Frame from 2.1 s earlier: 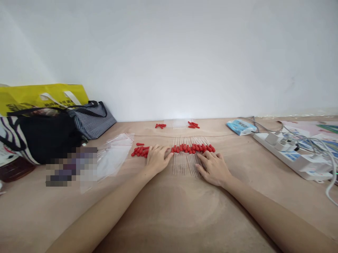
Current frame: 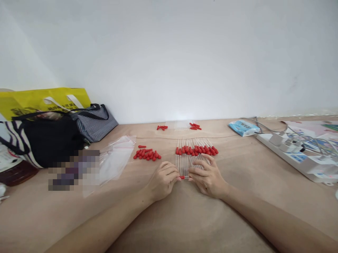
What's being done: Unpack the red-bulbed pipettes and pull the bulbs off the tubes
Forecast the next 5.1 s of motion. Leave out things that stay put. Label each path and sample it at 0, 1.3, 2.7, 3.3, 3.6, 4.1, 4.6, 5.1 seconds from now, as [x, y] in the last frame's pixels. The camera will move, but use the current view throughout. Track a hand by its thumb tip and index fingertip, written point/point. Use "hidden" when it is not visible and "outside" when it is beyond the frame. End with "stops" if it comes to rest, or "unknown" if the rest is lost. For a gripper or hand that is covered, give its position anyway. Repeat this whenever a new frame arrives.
red rubber bulb: [181, 178] [139, 148] hidden hidden hidden hidden hidden hidden
clear pipette tube: [189, 179] [191, 164] hidden hidden hidden hidden hidden hidden
red rubber bulb: hidden hidden [162, 160] [173, 171] [175, 173] [176, 175] [152, 162] [146, 160]
clear pipette tube: hidden hidden hidden [184, 171] [184, 173] [185, 175] [193, 163] [193, 162]
left hand: [181, 177]/[181, 180] [143, 148]/[143, 149] [162, 163]/[162, 166] [176, 174]/[177, 168] [176, 174]/[177, 173] [174, 175]/[176, 177] [151, 163]/[154, 161] [147, 163]/[146, 159]
right hand: [190, 177]/[188, 178] [189, 170]/[188, 169] [199, 161]/[196, 157] [187, 172]/[185, 170] [191, 173]/[183, 172] [193, 175]/[186, 176] [198, 165]/[194, 164] [196, 166]/[192, 163]

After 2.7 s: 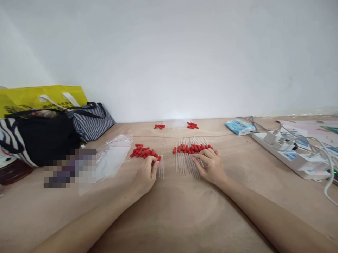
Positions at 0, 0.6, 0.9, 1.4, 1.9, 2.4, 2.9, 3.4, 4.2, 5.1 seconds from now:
red rubber bulb: [158, 159] [169, 169] [171, 171] [172, 173] [149, 160] [143, 159] hidden hidden hidden hidden
clear pipette tube: hidden [180, 169] [180, 171] [180, 173] [188, 162] [188, 160] [169, 159] [166, 159] hidden hidden
red rubber bulb: [174, 150] [174, 150] [174, 150] [174, 150] [174, 150] [174, 150] [174, 150] [174, 150] [173, 149] [169, 171]
left hand: [159, 161]/[158, 164] [171, 172]/[172, 166] [172, 172]/[173, 172] [170, 173]/[172, 175] [148, 162]/[151, 160] [143, 161]/[143, 157] [164, 177]/[157, 171] [162, 172]/[157, 167] [174, 149]/[170, 152] [170, 175]/[173, 169]
right hand: [195, 159]/[192, 156] [183, 170]/[181, 168] [187, 171]/[178, 170] [188, 173]/[181, 174] [193, 164]/[189, 163] [192, 164]/[187, 162] [172, 165]/[169, 161] [163, 167]/[165, 161] [190, 163]/[189, 164] [179, 173]/[175, 170]

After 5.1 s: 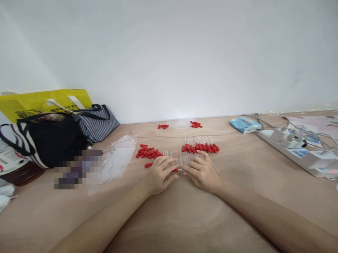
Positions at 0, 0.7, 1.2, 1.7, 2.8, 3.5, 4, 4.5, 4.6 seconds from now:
red rubber bulb: [175, 170] [160, 164] [147, 160] hidden hidden hidden hidden hidden hidden
clear pipette tube: [183, 170] [187, 166] [182, 156] [174, 158] hidden hidden hidden hidden hidden
red rubber bulb: hidden hidden hidden hidden [182, 145] [174, 172] [176, 167] [174, 170] [175, 171]
left hand: [176, 174]/[179, 168] [159, 164]/[162, 165] [151, 163]/[146, 162] [152, 166]/[150, 167] [181, 145]/[178, 148] [169, 174]/[171, 175] [176, 170]/[178, 169] [173, 172]/[176, 174] [171, 170]/[175, 173]
right hand: [185, 172]/[181, 169] [191, 169]/[188, 168] [185, 160]/[181, 157] [173, 162]/[173, 160] [193, 172]/[198, 179] [185, 171]/[184, 168] [185, 169]/[186, 169] [187, 170]/[189, 174] [189, 169]/[190, 173]

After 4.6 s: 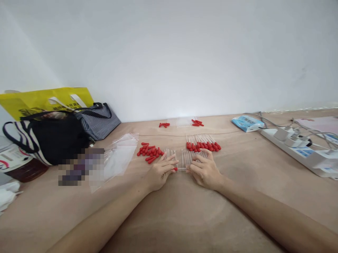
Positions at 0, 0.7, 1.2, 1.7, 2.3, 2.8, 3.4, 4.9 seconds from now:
red rubber bulb: [175, 169] [145, 157] [141, 155] hidden hidden hidden hidden hidden
clear pipette tube: [184, 169] [183, 154] [176, 159] hidden hidden hidden hidden hidden
red rubber bulb: hidden hidden hidden [188, 146] [188, 144] [173, 160] [174, 164] [174, 170]
clear pipette tube: hidden hidden hidden hidden hidden [186, 156] [184, 164] [183, 169]
left hand: [172, 169]/[175, 171] [146, 159]/[145, 158] [143, 151]/[143, 155] [144, 151]/[143, 154] [193, 146]/[187, 148] [171, 161]/[169, 160] [176, 168]/[176, 158] [169, 168]/[172, 170]
right hand: [190, 168]/[191, 171] [185, 156]/[181, 154] [172, 167]/[175, 160] [192, 164]/[195, 168] [195, 166]/[200, 172] [191, 162]/[190, 151] [187, 166]/[182, 162] [190, 169]/[189, 170]

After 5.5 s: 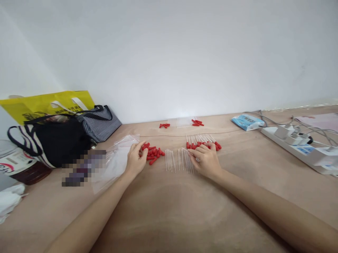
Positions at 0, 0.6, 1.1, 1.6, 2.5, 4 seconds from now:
clear pipette tube: [189, 153] [175, 157] hidden hidden hidden hidden
red rubber bulb: hidden hidden [179, 142] [184, 141] [175, 162] [151, 144]
clear pipette tube: hidden hidden hidden [186, 135] [185, 162] [193, 155]
left hand: [147, 148]/[147, 142] [152, 147]/[150, 148] [182, 144]/[179, 146] [185, 142]/[181, 145] [178, 166]/[179, 160] [151, 147]/[153, 141]
right hand: [190, 153]/[188, 154] [173, 165]/[174, 162] [197, 173]/[192, 169] [200, 170]/[194, 165] [188, 164]/[186, 163] [194, 156]/[190, 155]

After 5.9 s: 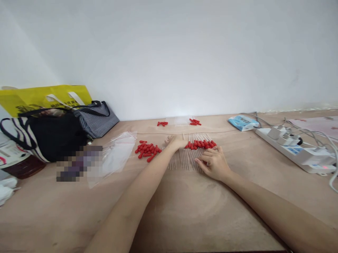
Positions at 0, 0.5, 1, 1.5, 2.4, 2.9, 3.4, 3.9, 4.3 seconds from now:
red rubber bulb: [186, 145] [170, 157] [171, 164] [173, 168] [142, 144] [141, 142] hidden hidden hidden
clear pipette tube: hidden [179, 150] [180, 165] [181, 167] [178, 153] hidden hidden hidden hidden
red-bulbed pipette: hidden [174, 140] [174, 140] [174, 140] [174, 140] [174, 140] [175, 138] [166, 143] [166, 153]
left hand: [186, 143]/[183, 142] [168, 159]/[167, 161] [174, 167]/[175, 161] [170, 167]/[173, 170] [145, 145]/[143, 144] [145, 141]/[145, 141] [176, 140]/[172, 140] [165, 145]/[164, 146] [165, 155]/[164, 156]
right hand: [197, 159]/[201, 165] [188, 159]/[184, 149] [182, 165]/[179, 164] [185, 167]/[184, 167] [179, 156]/[179, 157] [184, 159]/[187, 163] [194, 176]/[191, 163] [193, 171]/[192, 158] [184, 173]/[187, 153]

